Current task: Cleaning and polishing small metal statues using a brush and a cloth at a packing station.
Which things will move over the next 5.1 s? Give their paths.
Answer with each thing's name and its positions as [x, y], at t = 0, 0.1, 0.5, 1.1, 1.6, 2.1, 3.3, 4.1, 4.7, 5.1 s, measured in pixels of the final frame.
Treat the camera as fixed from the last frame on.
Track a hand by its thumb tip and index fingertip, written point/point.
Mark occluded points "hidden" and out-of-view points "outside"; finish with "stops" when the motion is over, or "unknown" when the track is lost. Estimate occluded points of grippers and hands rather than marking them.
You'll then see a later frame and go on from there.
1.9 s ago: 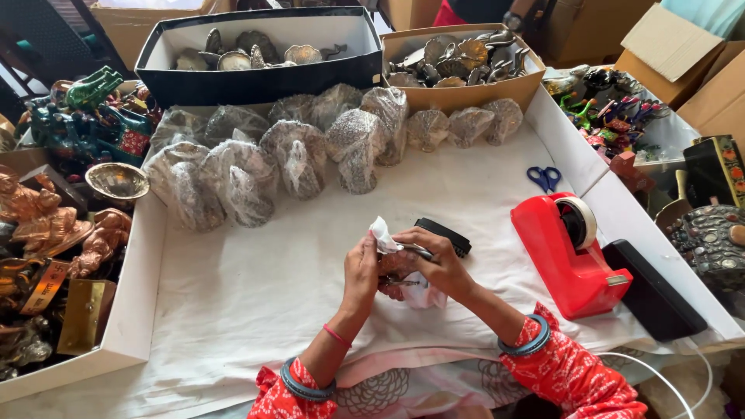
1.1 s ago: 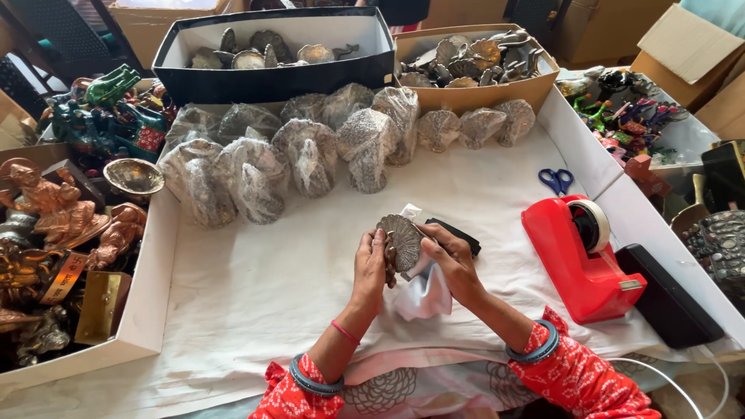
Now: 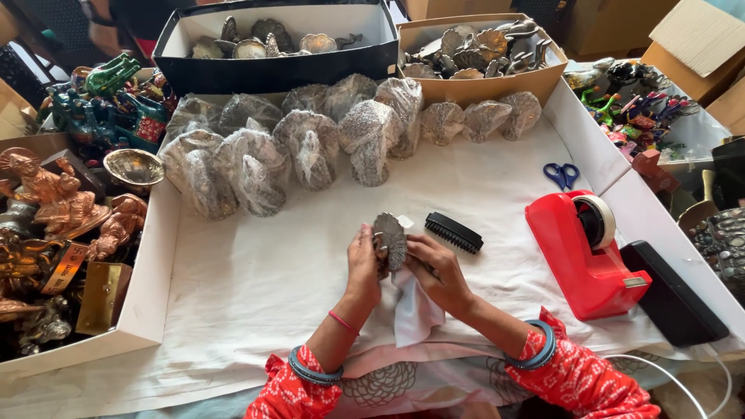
small metal peacock statue: [389, 242] [379, 237] [389, 222] [407, 242] [382, 215] [389, 223] [400, 230] [386, 220] [398, 252] [399, 230]
white polishing cloth: [413, 305] [410, 297] [415, 279] [433, 268] [428, 286] [426, 288] [434, 278] [425, 285] [407, 219] [419, 261]
left hand: [365, 225]/[383, 229] [352, 221]/[370, 226] [388, 230]/[392, 229] [399, 238]/[406, 236] [375, 223]/[382, 210] [373, 221]/[393, 214] [375, 225]/[402, 221] [365, 219]/[385, 215] [383, 230]/[408, 240] [381, 225]/[405, 221]
right hand: [410, 259]/[399, 243] [409, 259]/[400, 242] [422, 241]/[411, 219] [437, 235]/[413, 218] [425, 247]/[407, 227] [420, 249]/[410, 233] [438, 229]/[430, 215] [422, 258]/[400, 238] [418, 245]/[398, 232] [431, 238]/[418, 213]

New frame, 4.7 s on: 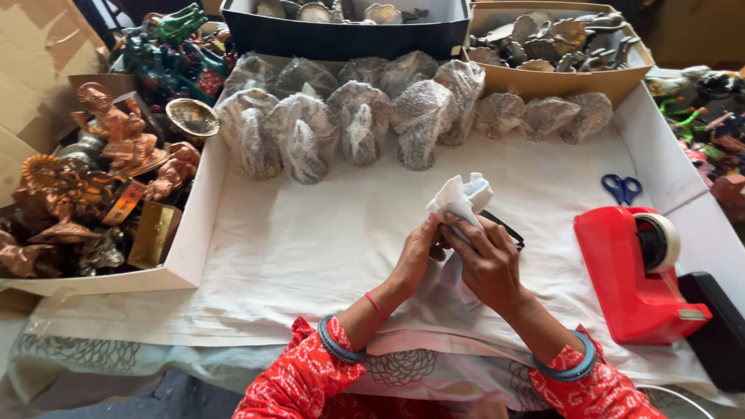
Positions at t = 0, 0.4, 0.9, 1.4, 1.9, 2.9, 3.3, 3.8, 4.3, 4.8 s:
small metal peacock statue: [440, 242] [445, 220] [438, 208] [444, 200] [434, 206] [439, 218] [443, 222] [442, 211] [435, 203] [441, 202]
white polishing cloth: [459, 209] [463, 255] [455, 269] [439, 290] [447, 294] [467, 259] [468, 281] [460, 281] [450, 308] [450, 291]
left hand: [429, 217]/[452, 232] [427, 211]/[452, 211] [422, 210]/[442, 199] [427, 213]/[447, 200] [421, 210]/[435, 196] [421, 208]/[438, 205] [433, 217]/[448, 212] [429, 216]/[441, 201] [426, 212]/[430, 188] [430, 216]/[434, 191]
right hand: [465, 239]/[447, 222] [480, 233]/[472, 205] [465, 257]/[452, 232] [445, 262]/[437, 226] [453, 264]/[437, 247] [489, 234]/[477, 203] [471, 252]/[463, 216] [466, 251]/[466, 203] [448, 272]/[433, 240] [454, 253]/[441, 219]

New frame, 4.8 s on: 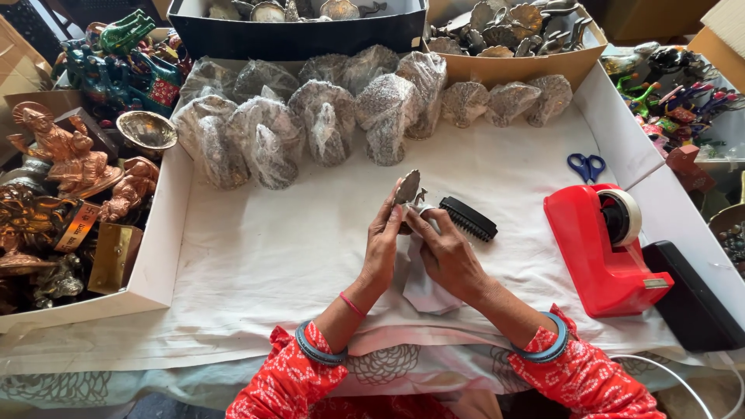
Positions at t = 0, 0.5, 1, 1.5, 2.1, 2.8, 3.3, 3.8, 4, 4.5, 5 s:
small metal peacock statue: [409, 192] [413, 201] [431, 203] [405, 204] [409, 194] [402, 192] [416, 202] [402, 197] [402, 199] [416, 237] [405, 213]
white polishing cloth: [424, 279] [430, 266] [438, 268] [442, 262] [438, 264] [431, 275] [434, 278] [425, 275] [428, 285] [444, 260] [440, 273]
left hand: [398, 207]/[401, 181] [398, 205]/[411, 188] [420, 217]/[423, 190] [391, 198]/[405, 193] [401, 206]/[410, 193] [391, 199]/[398, 184] [398, 203]/[407, 192] [388, 200]/[396, 188] [390, 201]/[397, 189] [412, 229]/[416, 195] [395, 205]/[395, 181]
right hand: [426, 241]/[408, 209] [439, 228]/[431, 202] [436, 218]/[436, 206] [437, 219]/[441, 210] [443, 219]/[431, 199] [424, 238]/[413, 223] [425, 239]/[413, 228] [426, 232]/[418, 213] [427, 249]/[412, 237] [446, 231]/[422, 213] [436, 229]/[429, 195]

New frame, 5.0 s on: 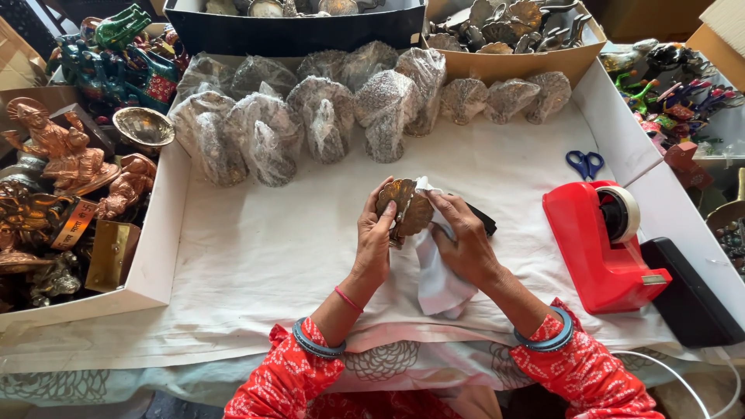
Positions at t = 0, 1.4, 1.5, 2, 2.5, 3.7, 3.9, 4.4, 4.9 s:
small metal peacock statue: [404, 209] [388, 206] [390, 207] [391, 226] [412, 193] [411, 204] [395, 188] [414, 194] [405, 190]
white polishing cloth: [439, 270] [414, 278] [412, 284] [424, 278] [436, 233] [432, 251] [426, 262] [428, 254] [425, 251]
left hand: [393, 202]/[393, 178] [390, 205]/[412, 206] [394, 212]/[413, 208] [380, 196]/[410, 192] [414, 179]/[423, 171] [412, 182]/[428, 176] [399, 176]/[416, 161] [409, 179]/[421, 164] [392, 174]/[411, 167]
right hand: [434, 226]/[428, 191] [411, 253]/[399, 226] [408, 263]/[390, 245] [422, 242]/[410, 214] [442, 202]/[428, 173] [436, 210]/[425, 184] [424, 227]/[409, 203] [421, 217]/[430, 180] [424, 212]/[425, 193]

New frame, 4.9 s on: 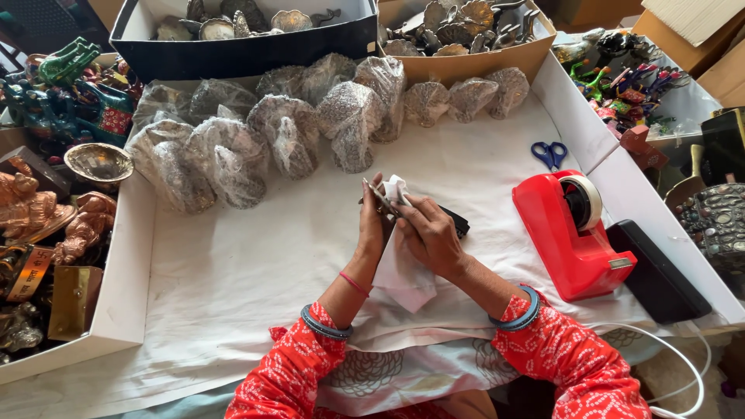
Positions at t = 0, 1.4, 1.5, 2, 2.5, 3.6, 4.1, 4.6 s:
small metal peacock statue: [381, 200] [379, 181] [382, 181] [406, 184] [385, 186] [387, 184] [383, 183] [402, 184]
white polishing cloth: [403, 262] [418, 258] [415, 258] [407, 268] [423, 261] [425, 258] [425, 263] [436, 268]
left hand: [366, 185]/[384, 177] [353, 177]/[370, 175] [358, 178]/[374, 175] [373, 185]/[397, 193] [377, 188]/[385, 178] [378, 182]/[380, 169] [374, 182]/[374, 169] [388, 182]/[388, 170]
right hand: [398, 223]/[397, 204] [412, 224]/[398, 208] [412, 225]/[398, 210] [400, 231]/[387, 204] [419, 225]/[404, 208] [424, 217]/[405, 202] [414, 217]/[405, 198] [410, 220]/[403, 206]

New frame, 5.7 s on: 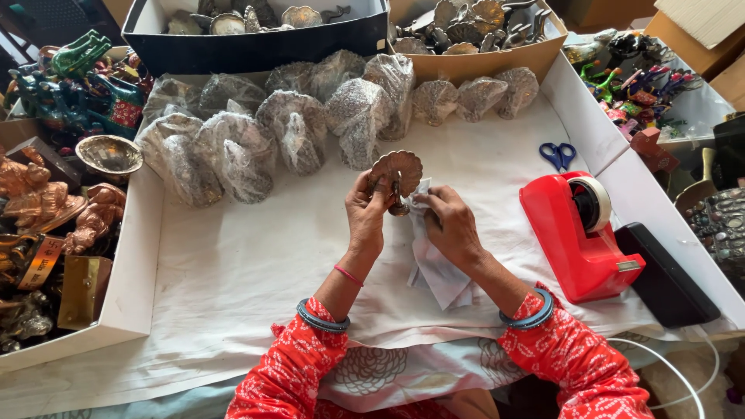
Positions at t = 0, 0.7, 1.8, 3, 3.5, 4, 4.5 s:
small metal peacock statue: [397, 179] [397, 175] [378, 172] [374, 187] [384, 198] [395, 236] [381, 202]
white polishing cloth: [436, 262] [430, 273] [439, 254] [420, 260] [419, 265] [429, 259] [428, 255]
left hand: [386, 179]/[387, 169] [385, 177]/[399, 171] [355, 168]/[367, 167] [352, 166]/[365, 182] [360, 171]/[382, 183] [383, 178]/[397, 211] [352, 167]/[378, 190]
right hand: [429, 213]/[417, 198] [415, 218]/[402, 197] [437, 220]/[420, 201] [423, 240]/[402, 221] [401, 228]/[400, 204] [423, 217]/[410, 193] [423, 214]/[411, 188]

